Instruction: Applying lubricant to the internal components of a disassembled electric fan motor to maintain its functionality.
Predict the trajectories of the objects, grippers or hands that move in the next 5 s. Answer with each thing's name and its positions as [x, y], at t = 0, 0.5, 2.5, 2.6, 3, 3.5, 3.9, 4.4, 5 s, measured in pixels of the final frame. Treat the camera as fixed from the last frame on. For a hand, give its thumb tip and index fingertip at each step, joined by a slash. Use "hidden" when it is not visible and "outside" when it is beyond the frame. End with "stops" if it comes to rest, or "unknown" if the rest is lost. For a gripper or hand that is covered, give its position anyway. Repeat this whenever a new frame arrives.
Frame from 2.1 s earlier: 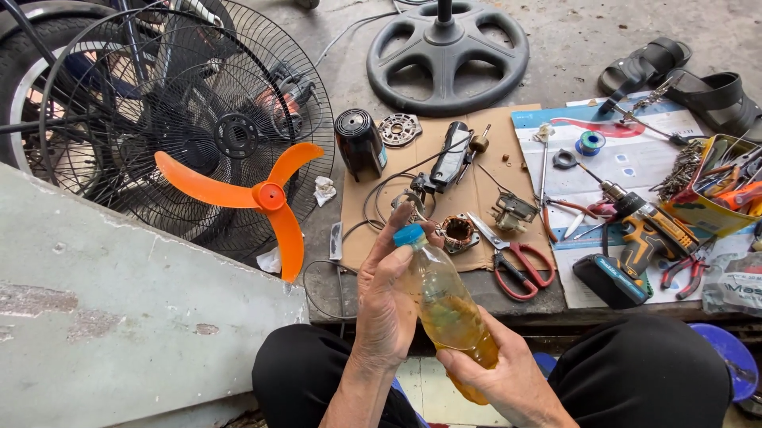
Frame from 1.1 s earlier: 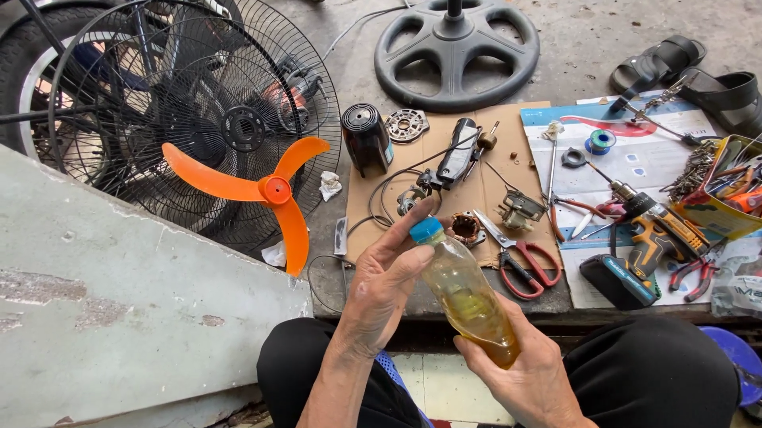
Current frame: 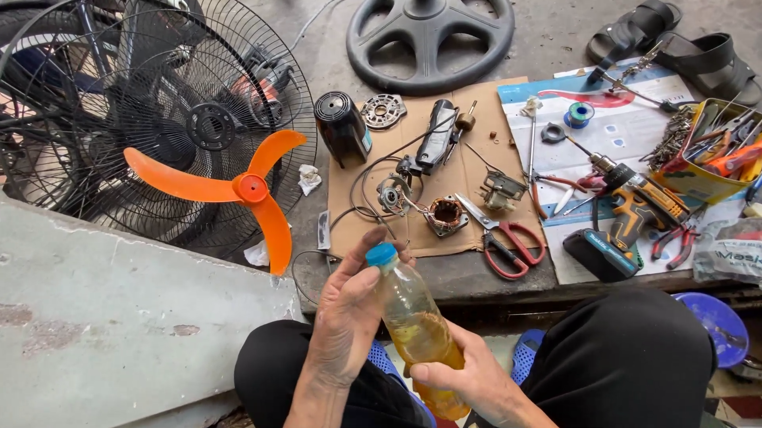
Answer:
plastic oil bottle with blue cap: [419, 331] [415, 319] [411, 301] [408, 297] [362, 214] [383, 195] [364, 193] [390, 231] [386, 262]
left hand: [376, 276]/[385, 229] [393, 280]/[394, 241] [439, 310]/[429, 290] [440, 303]/[428, 281] [386, 228]/[375, 198] [404, 208]/[403, 191] [378, 206]/[372, 203] [404, 260]/[393, 213] [408, 279]/[398, 231]

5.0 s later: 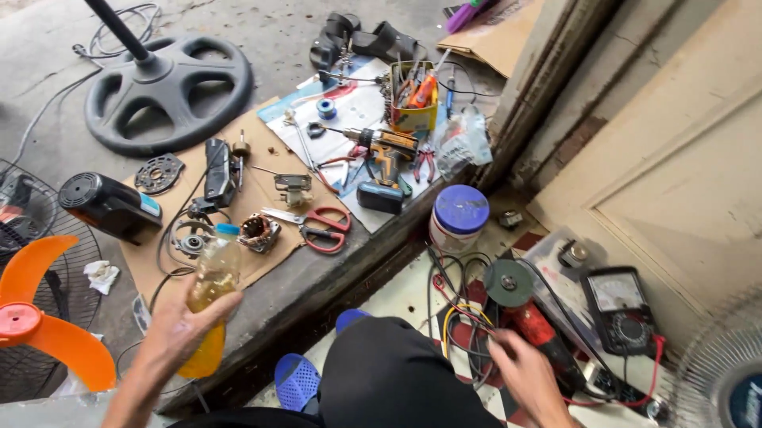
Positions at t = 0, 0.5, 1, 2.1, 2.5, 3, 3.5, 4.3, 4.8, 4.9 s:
plastic oil bottle with blue cap: [212, 300] [275, 320] [295, 326] [295, 356] [300, 358] [295, 357] [291, 359] [298, 355] stops
red-handled needle-nose pliers: [425, 159] [426, 160] [436, 155] [281, 294] [303, 311] [299, 302] [308, 311] [298, 313] [269, 279] [299, 275]
left hand: [237, 300]/[216, 267] [298, 332]/[271, 322] [318, 343]/[285, 334] [291, 343]/[300, 348] [292, 348]/[305, 353] [282, 345]/[301, 353] [270, 339]/[294, 346] [306, 337]/[299, 339] stops
right hand: [492, 352]/[496, 344] [418, 172]/[438, 169] [433, 146]/[431, 162] [297, 312]/[294, 306] [310, 316]/[308, 311] [317, 319]/[325, 319] [317, 319]/[329, 318] [318, 322]/[329, 319] [282, 298]/[287, 298] [282, 287]/[281, 287]

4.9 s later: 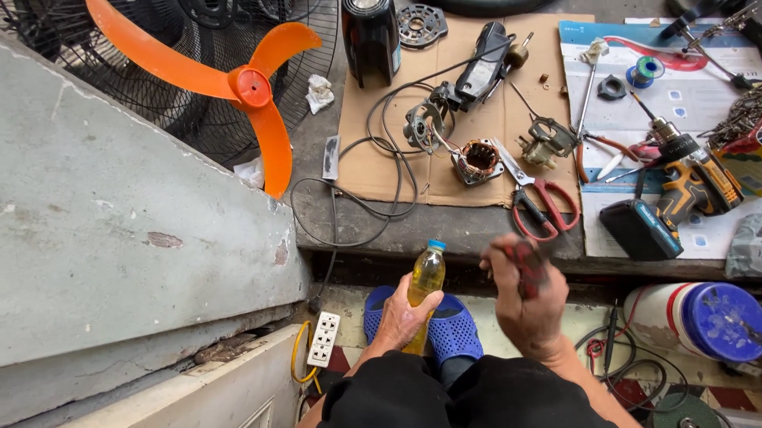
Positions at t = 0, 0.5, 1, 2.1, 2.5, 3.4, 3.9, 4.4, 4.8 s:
plastic oil bottle with blue cap: [424, 294] [418, 294] [427, 301] [430, 304] [428, 301] [430, 306] [421, 302] [449, 258] [463, 229]
red-handled needle-nose pliers: [524, 264] [465, 252] [462, 271] [563, 276] [473, 261] [619, 277] [544, 248] [578, 209] [578, 209]
left hand: [443, 296]/[424, 277] [437, 292]/[413, 274] [435, 294]/[434, 292] [431, 282]/[442, 289] [423, 274]/[437, 285] [437, 286]/[439, 282] [447, 296]/[434, 284] [475, 274]/[463, 236] [477, 234]/[487, 209]
right hand: [486, 252]/[484, 252] [468, 277]/[473, 276] [469, 282]/[471, 281] [510, 257]/[518, 233] [474, 289]/[479, 290] [528, 253]/[524, 248] [524, 266]/[518, 289] [531, 263]/[525, 228] [536, 251]/[539, 237]

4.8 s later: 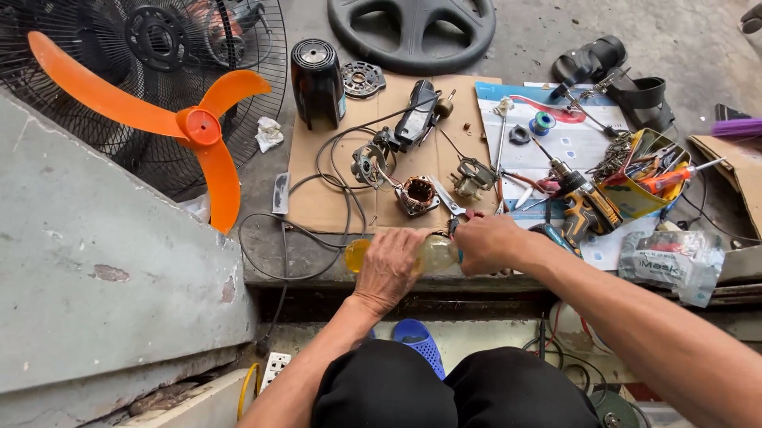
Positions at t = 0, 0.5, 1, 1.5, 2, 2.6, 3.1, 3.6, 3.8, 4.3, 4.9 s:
plastic oil bottle with blue cap: [407, 254] [413, 251] [412, 249] [412, 254] [443, 233] [510, 244] [500, 251] [495, 233] [494, 218] [444, 226] [348, 223]
left hand: [420, 259]/[427, 234] [456, 251]/[447, 235] [458, 248]/[448, 234] [459, 241]/[448, 235] [491, 214]/[466, 201] [516, 145]/[517, 129] [472, 154]/[494, 132] [483, 162]/[499, 124] [487, 165]/[503, 124] [415, 189]/[427, 132] [316, 179]/[313, 140]
right hand: [471, 271]/[472, 258] [470, 262]/[477, 256] [468, 240]/[478, 245] [467, 233]/[474, 231] [492, 202]/[503, 184] [476, 270]/[462, 222] [470, 275]/[455, 234] [457, 268]/[478, 216] [459, 268]/[490, 212] [430, 290]/[448, 227] [370, 271]/[403, 206]

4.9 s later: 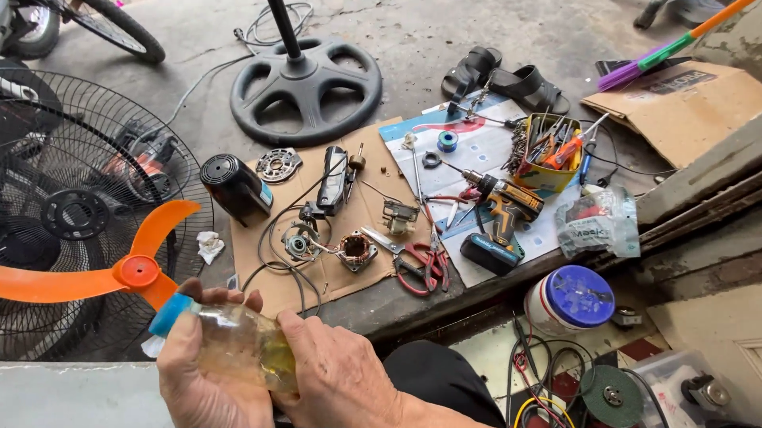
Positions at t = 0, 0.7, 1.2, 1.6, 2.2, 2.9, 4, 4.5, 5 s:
plastic oil bottle with blue cap: [236, 347] [233, 361] [265, 346] [286, 312] [326, 328] [319, 344] [328, 358] [335, 375] [346, 374]
thin metal pick tool: hidden hidden hidden hidden [387, 261] [354, 263] [357, 267] [392, 277] [384, 276]
left hand: [186, 325]/[190, 282] [170, 347]/[212, 298] [240, 327]/[253, 304] [263, 278]/[274, 269] [307, 262]/[323, 248] [319, 278]/[331, 264] [338, 287]/[345, 280] [339, 306]/[367, 285] [353, 302]/[373, 284]
right hand: [272, 382]/[282, 311] [358, 295]/[336, 275] [394, 207]/[399, 206] [391, 184]/[399, 180] [386, 271]/[370, 250] [392, 281]/[371, 264] [398, 286]/[371, 271] [425, 284]/[398, 275] [428, 293]/[392, 277]

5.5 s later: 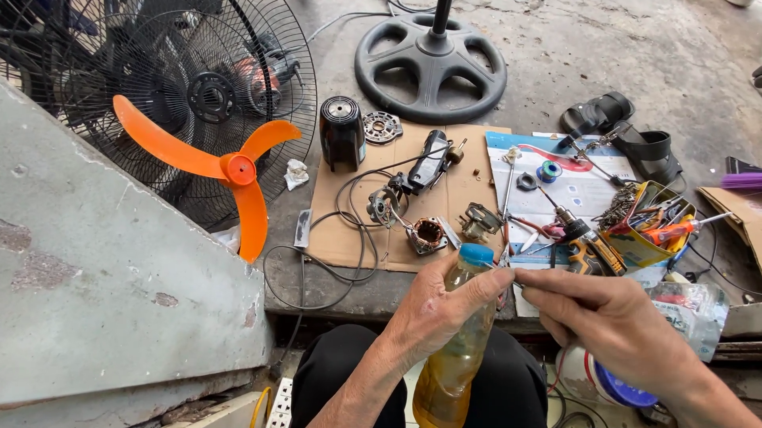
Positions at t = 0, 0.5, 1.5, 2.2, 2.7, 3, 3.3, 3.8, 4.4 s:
plastic oil bottle with blue cap: [456, 340] [458, 343] [470, 333] [474, 335] [475, 338] [466, 336] [469, 343] [468, 343] [476, 354]
thin metal pick tool: [505, 272] [510, 279] [512, 256] [516, 261] [524, 266] [528, 268] [522, 282] [530, 282] [536, 296]
left hand: [500, 280]/[500, 275] [507, 286]/[504, 287] [516, 301]/[514, 272] [518, 305]/[514, 283] [527, 317]/[505, 285] [522, 305]/[494, 275] [516, 297]/[504, 278] [520, 310]/[514, 284] [527, 328]/[530, 305]
right hand: [540, 302]/[511, 283] [543, 293]/[508, 287] [545, 291]/[517, 254] [550, 291]/[521, 259] [535, 300]/[513, 256] [549, 288]/[528, 258] [540, 292]/[514, 259] [554, 295]/[519, 256] [560, 308]/[529, 268]

